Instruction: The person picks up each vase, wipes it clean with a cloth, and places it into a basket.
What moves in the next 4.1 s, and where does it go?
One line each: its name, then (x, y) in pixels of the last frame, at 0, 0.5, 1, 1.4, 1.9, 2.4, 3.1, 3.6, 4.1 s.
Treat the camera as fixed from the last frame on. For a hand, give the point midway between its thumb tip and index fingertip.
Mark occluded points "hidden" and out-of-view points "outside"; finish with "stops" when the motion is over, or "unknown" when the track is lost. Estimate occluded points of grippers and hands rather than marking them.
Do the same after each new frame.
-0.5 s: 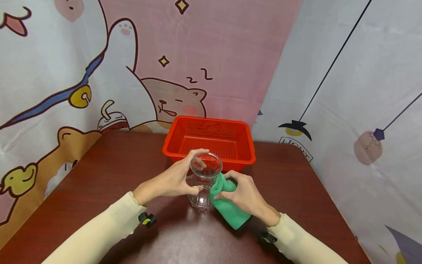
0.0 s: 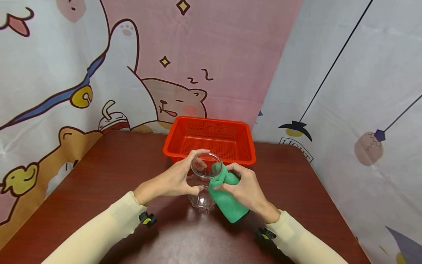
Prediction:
green cloth: (227, 194) (231, 188) (234, 188) (238, 187) (238, 187) (236, 188) (234, 188) (230, 187) (224, 188)
right hand: (222, 180) (229, 172) (233, 173) (236, 171) (237, 172) (234, 173) (231, 174) (227, 171) (220, 172)

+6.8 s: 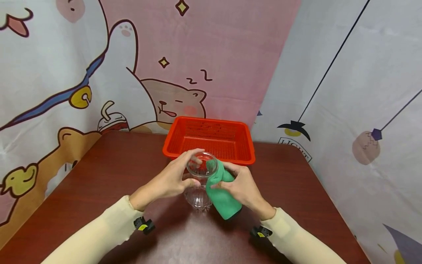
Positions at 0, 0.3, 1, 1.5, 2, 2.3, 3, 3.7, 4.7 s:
green cloth: (223, 193) (223, 188) (224, 184) (223, 186) (225, 197) (227, 201) (228, 209) (227, 209) (225, 198)
right hand: (217, 174) (220, 169) (223, 167) (223, 173) (219, 185) (221, 192) (223, 200) (220, 198) (218, 185)

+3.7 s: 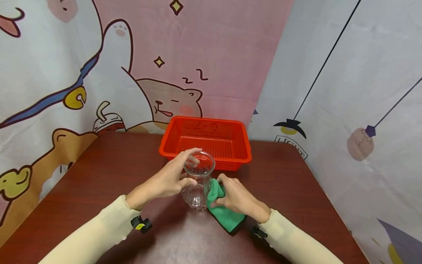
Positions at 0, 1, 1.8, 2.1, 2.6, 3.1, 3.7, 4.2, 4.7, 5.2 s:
green cloth: (224, 208) (221, 197) (221, 187) (223, 186) (223, 186) (220, 191) (223, 200) (225, 206) stops
right hand: (217, 197) (215, 184) (217, 171) (220, 170) (220, 171) (216, 177) (216, 190) (219, 199) stops

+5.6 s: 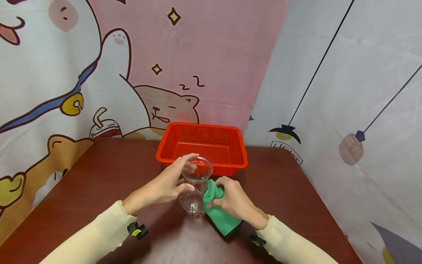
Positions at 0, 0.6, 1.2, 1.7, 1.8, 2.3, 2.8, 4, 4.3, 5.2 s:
green cloth: (220, 209) (218, 201) (217, 193) (217, 191) (217, 191) (216, 192) (216, 193) (218, 203) (220, 207) (221, 213)
right hand: (213, 198) (212, 188) (214, 179) (215, 177) (215, 177) (214, 178) (213, 180) (212, 188) (212, 193) (214, 201)

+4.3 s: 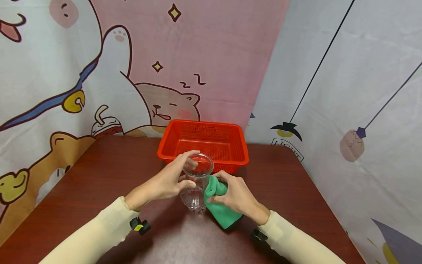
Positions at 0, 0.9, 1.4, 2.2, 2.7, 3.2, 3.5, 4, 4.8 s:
green cloth: (221, 204) (222, 210) (221, 209) (218, 198) (217, 191) (219, 187) (220, 188) (226, 186) (231, 186)
right hand: (213, 190) (214, 198) (214, 195) (211, 182) (213, 174) (216, 171) (218, 171) (225, 169) (228, 170)

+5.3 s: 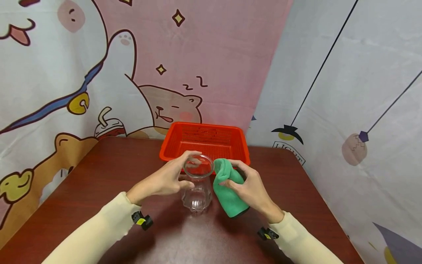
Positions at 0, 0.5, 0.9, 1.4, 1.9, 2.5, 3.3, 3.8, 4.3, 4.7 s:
green cloth: (229, 188) (222, 189) (219, 189) (218, 193) (220, 200) (222, 209) (223, 209) (223, 209) (223, 207) (221, 200)
right hand: (227, 172) (222, 172) (218, 171) (214, 178) (213, 187) (215, 204) (214, 202) (213, 198) (213, 194) (214, 186)

